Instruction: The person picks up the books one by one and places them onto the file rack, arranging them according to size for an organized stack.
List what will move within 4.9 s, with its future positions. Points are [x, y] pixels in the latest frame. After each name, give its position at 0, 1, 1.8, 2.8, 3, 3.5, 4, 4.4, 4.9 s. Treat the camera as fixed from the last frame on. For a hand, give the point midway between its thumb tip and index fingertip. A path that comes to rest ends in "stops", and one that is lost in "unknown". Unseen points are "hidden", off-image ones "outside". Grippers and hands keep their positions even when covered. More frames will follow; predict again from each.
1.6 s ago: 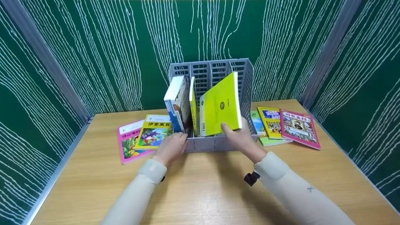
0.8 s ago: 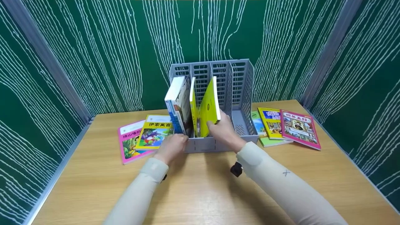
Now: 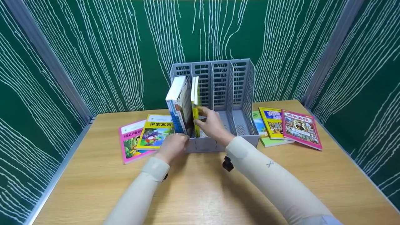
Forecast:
yellow fable book: [157, 133] [157, 133] [157, 133] [159, 132] [159, 132] [159, 133] [159, 131] [159, 128] [153, 119]
left hand: [196, 140] [197, 139] [169, 130] [161, 141] [160, 140] [154, 139] [155, 134] [155, 131] [149, 127]
right hand: [203, 112] [204, 112] [231, 124] [237, 137] stops

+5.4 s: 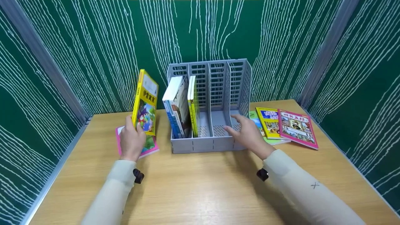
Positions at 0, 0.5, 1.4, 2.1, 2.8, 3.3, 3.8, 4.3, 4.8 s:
yellow fable book: [146, 103] [158, 96] [208, 106] [225, 93] [243, 95] [232, 106] [222, 106] [216, 105] [213, 106]
left hand: [147, 118] [156, 114] [195, 125] [194, 118] [197, 132] [196, 139] stops
right hand: [236, 120] [230, 111] [224, 104] [246, 96] [255, 104] [241, 112] [229, 110] [223, 108] [218, 109]

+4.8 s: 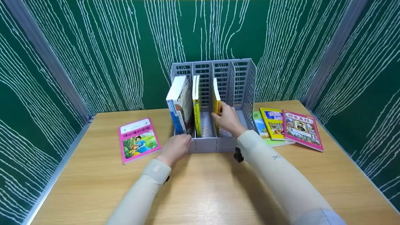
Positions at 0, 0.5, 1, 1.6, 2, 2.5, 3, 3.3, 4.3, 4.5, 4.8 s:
pink book with girl on cover: [139, 141] [139, 141] [139, 141] [139, 139] [139, 138] [140, 138] [140, 136] [140, 135] [139, 107] [143, 100] [154, 95]
left hand: [200, 140] [200, 140] [180, 134] [142, 146] [142, 147] [141, 148] [139, 145] [136, 142] [140, 122] [144, 117] [152, 114]
right hand: [222, 109] [224, 110] [236, 122] [238, 137] [240, 140] [240, 140] [240, 140] [240, 140] [244, 121] [246, 115] [245, 108]

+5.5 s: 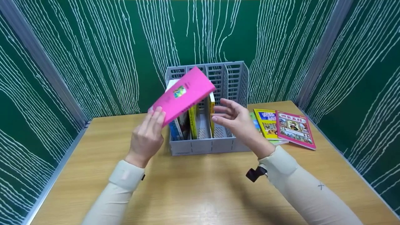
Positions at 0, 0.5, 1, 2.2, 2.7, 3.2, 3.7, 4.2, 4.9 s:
pink book with girl on cover: [182, 96] [202, 104] [211, 100] [246, 93] [226, 101] [218, 104] [215, 107] stops
left hand: [171, 116] [192, 121] [196, 119] [196, 135] [195, 140] stops
right hand: [225, 107] [220, 105] [231, 100] [257, 104] [232, 109] [223, 109] [220, 112] [220, 111] [260, 107]

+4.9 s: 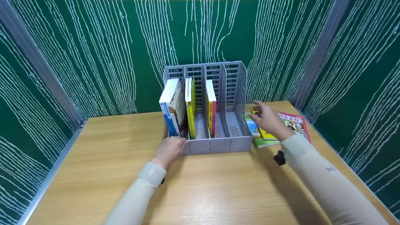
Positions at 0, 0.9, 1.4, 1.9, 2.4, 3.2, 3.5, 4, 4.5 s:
red-pink book with portrait panels: [293, 128] [291, 127] [291, 127] [291, 128] [290, 122] [281, 94] [269, 86] [238, 98] [220, 119]
left hand: [194, 142] [194, 141] [194, 141] [195, 141] [195, 141] [196, 132] [200, 124] [204, 113] [207, 114]
right hand: [258, 106] [286, 133] [287, 136] [293, 140] [300, 132] [297, 105] [287, 100] [265, 111] [246, 129]

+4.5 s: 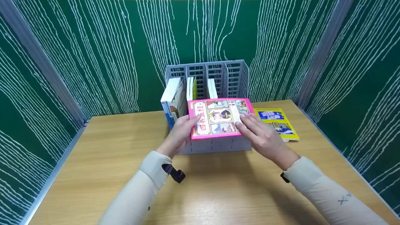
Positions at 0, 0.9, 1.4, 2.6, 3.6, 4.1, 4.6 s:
red-pink book with portrait panels: [221, 117] [220, 106] [228, 105] [232, 110] stops
left hand: [208, 113] [215, 101] [232, 107] [242, 104] [232, 130] [231, 139] [231, 140]
right hand: [248, 128] [261, 122] [259, 126] [259, 126] [271, 130] [273, 135] unknown

